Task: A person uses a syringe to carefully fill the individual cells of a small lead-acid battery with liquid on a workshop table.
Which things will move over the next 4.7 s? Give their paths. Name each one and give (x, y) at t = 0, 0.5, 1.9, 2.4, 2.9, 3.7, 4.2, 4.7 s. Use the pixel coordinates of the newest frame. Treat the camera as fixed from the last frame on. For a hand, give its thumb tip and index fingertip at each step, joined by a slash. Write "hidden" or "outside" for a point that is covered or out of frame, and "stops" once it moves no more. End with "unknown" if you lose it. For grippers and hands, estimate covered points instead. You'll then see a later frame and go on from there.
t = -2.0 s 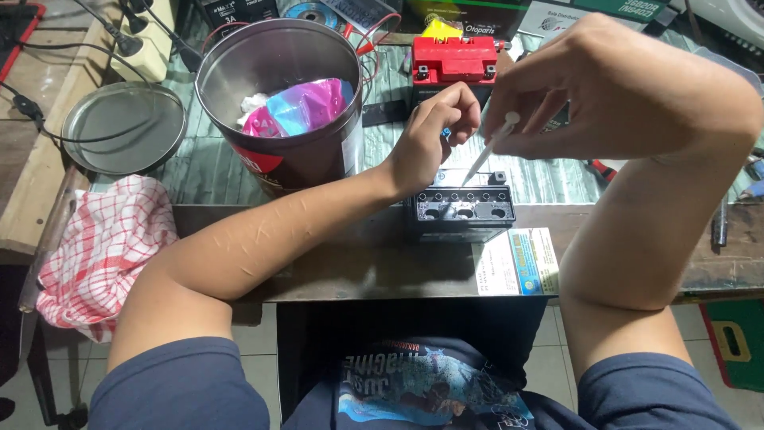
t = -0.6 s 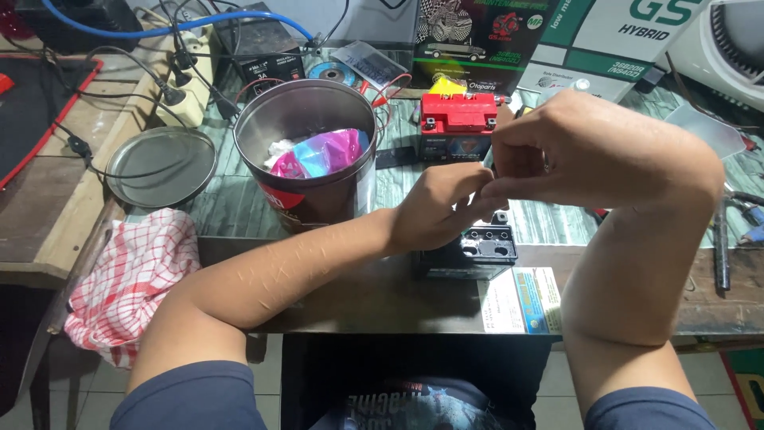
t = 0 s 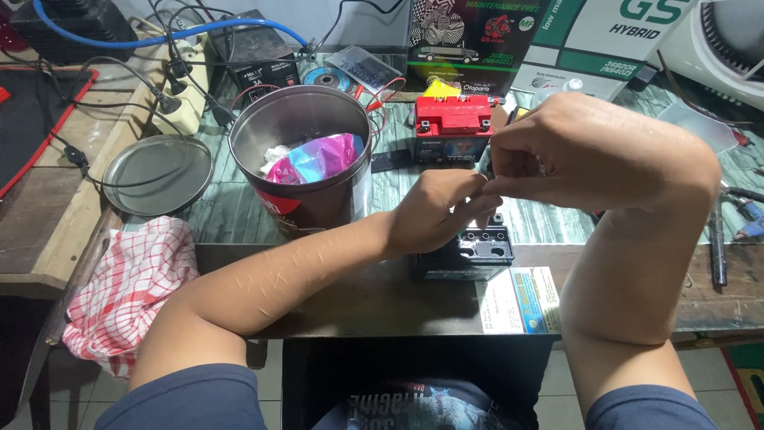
thin plastic syringe with green needle hub: (477, 208) (478, 206) (491, 196) (493, 196) (492, 195) (492, 199) (489, 195) (514, 189)
left hand: (493, 201)/(490, 214) (494, 203)/(489, 215) (496, 209)/(488, 219) (498, 210)/(489, 219) (496, 208)/(490, 217) (472, 204)/(482, 218) (479, 204)/(484, 214) (496, 203)/(492, 199)
right hand: (486, 200)/(523, 187) (503, 188)/(525, 180) (526, 169)/(546, 152) (529, 159)/(547, 144) (533, 153)/(554, 140) (529, 147)/(567, 138) (518, 147)/(543, 127) (591, 81)/(481, 150)

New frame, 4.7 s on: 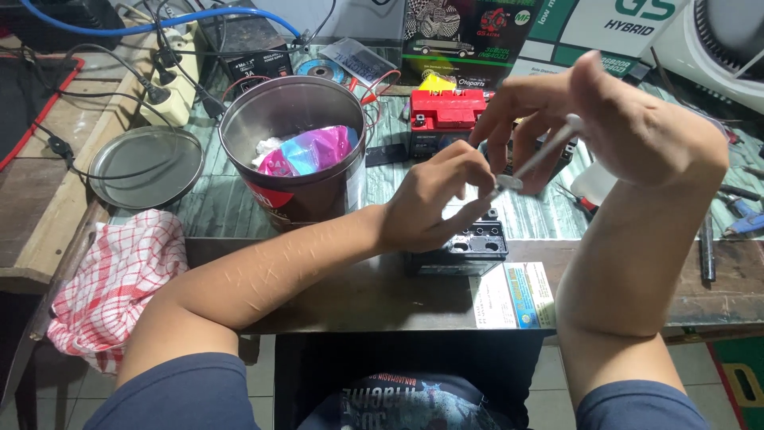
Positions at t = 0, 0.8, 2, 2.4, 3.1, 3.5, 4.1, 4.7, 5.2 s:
thin plastic syringe with green needle hub: (511, 183) (519, 120) (418, 137) (415, 139) (415, 128) (417, 135) (422, 135) (477, 94) (536, 112)
left hand: (492, 197)/(489, 192) (478, 105)/(471, 67) (501, 286)/(507, 265) (500, 284)/(496, 262) (500, 280)/(486, 263) (499, 278)/(483, 264) (499, 279)/(486, 263) (501, 279)/(478, 265) (497, 282)/(477, 273)
right hand: (592, 71)/(478, 143) (720, 61)/(530, 104) (535, 65)/(438, 128) (484, 69)/(429, 129) (456, 44)/(429, 118) (446, 44)/(434, 120) (462, 20)/(452, 118) outside/(516, 69) (567, 104)/(572, 93)

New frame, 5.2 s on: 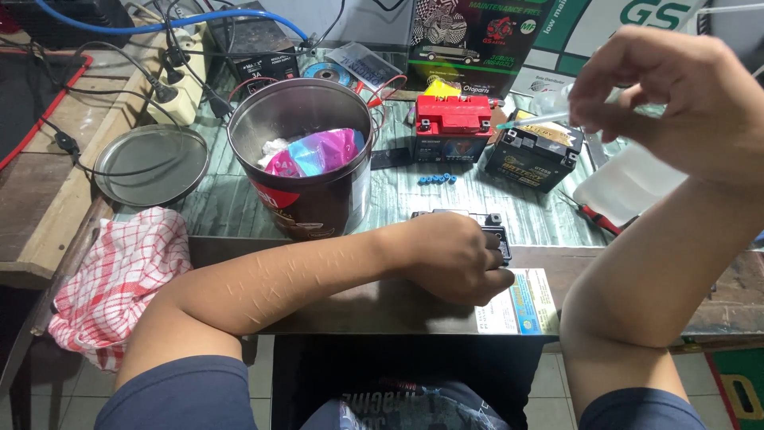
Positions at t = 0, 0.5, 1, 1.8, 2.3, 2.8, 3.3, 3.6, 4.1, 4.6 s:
thin plastic syringe with green needle hub: (543, 118) (531, 136) (533, 145) (457, 204) (446, 204) stops
left hand: (501, 287)/(482, 277) (495, 271)/(483, 276) (505, 293)/(484, 291) (376, 94)/(409, 130) (446, 163)/(422, 131) (450, 212)/(435, 196) (446, 195)/(447, 192) (453, 206)/(456, 196) (450, 203)/(442, 191) (451, 202)/(443, 191)
right hand: (574, 112)/(579, 101) (559, 138)/(556, 119) (544, 162)/(551, 141) (481, 209)/(464, 191) (465, 189)/(462, 182) (457, 201)/(460, 190) (462, 191)/(458, 191) (457, 194)/(461, 194) (466, 189)/(456, 170) (467, 185)/(466, 176)

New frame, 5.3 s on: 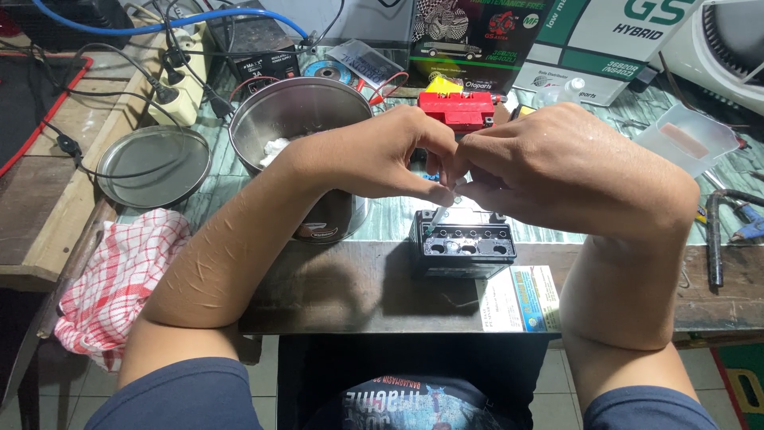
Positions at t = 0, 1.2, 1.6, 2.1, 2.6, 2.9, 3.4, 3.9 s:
thin plastic syringe with green needle hub: (445, 208) (445, 205) (447, 202) (448, 201) (452, 197) (452, 197) stops
right hand: (469, 185)/(484, 176) (483, 157)/(501, 164) (485, 157)/(496, 159) (483, 158)/(489, 154) (485, 158)/(500, 148) (484, 156)/(498, 138) (484, 156)/(496, 134) (483, 157)/(523, 144)

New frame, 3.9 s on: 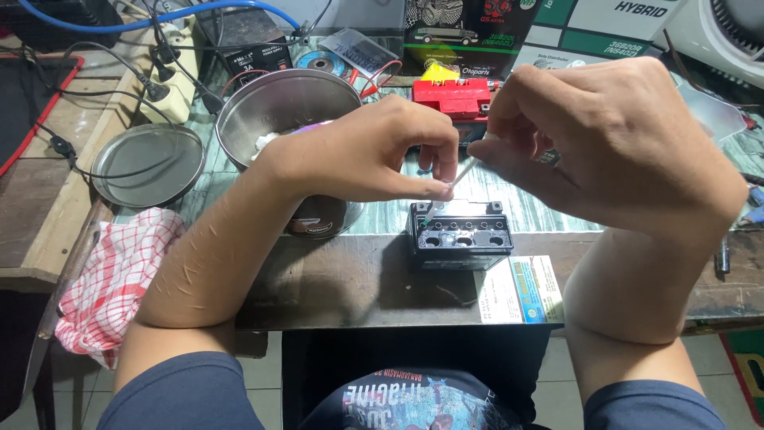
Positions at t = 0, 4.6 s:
thin plastic syringe with green needle hub: (451, 185) (310, 32)
left hand: (450, 196)/(445, 186) outside
right hand: (476, 146)/(517, 131) (520, 151)/(558, 125)

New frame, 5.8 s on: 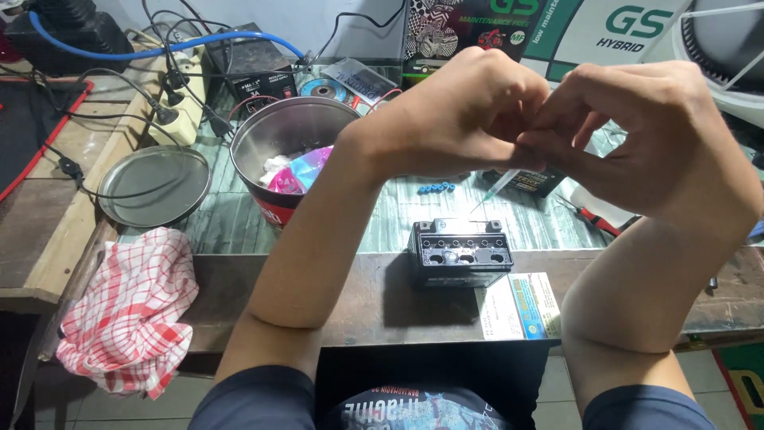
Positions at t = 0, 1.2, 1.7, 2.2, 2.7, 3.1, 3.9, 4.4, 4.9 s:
thin plastic syringe with green needle hub: (507, 177) (484, 181) (503, 187) (502, 188) (500, 194) (486, 204) (482, 208) (484, 209) (482, 214)
left hand: (556, 163)/(527, 159) (502, 171)/(497, 174) (515, 179)/(511, 175) (506, 182)/(504, 170) (476, 157)/(480, 154) (470, 156)/(473, 158) (497, 195)/(478, 185) (486, 190)/(474, 183) (486, 204)/(478, 196)
right hand: (513, 156)/(548, 138) (521, 173)/(527, 149) (519, 169)/(524, 154) (525, 177)/(534, 159) (514, 181)/(522, 161) (496, 189)/(507, 172) (506, 189)/(517, 176) (508, 184)/(510, 181) (500, 188)/(495, 192)

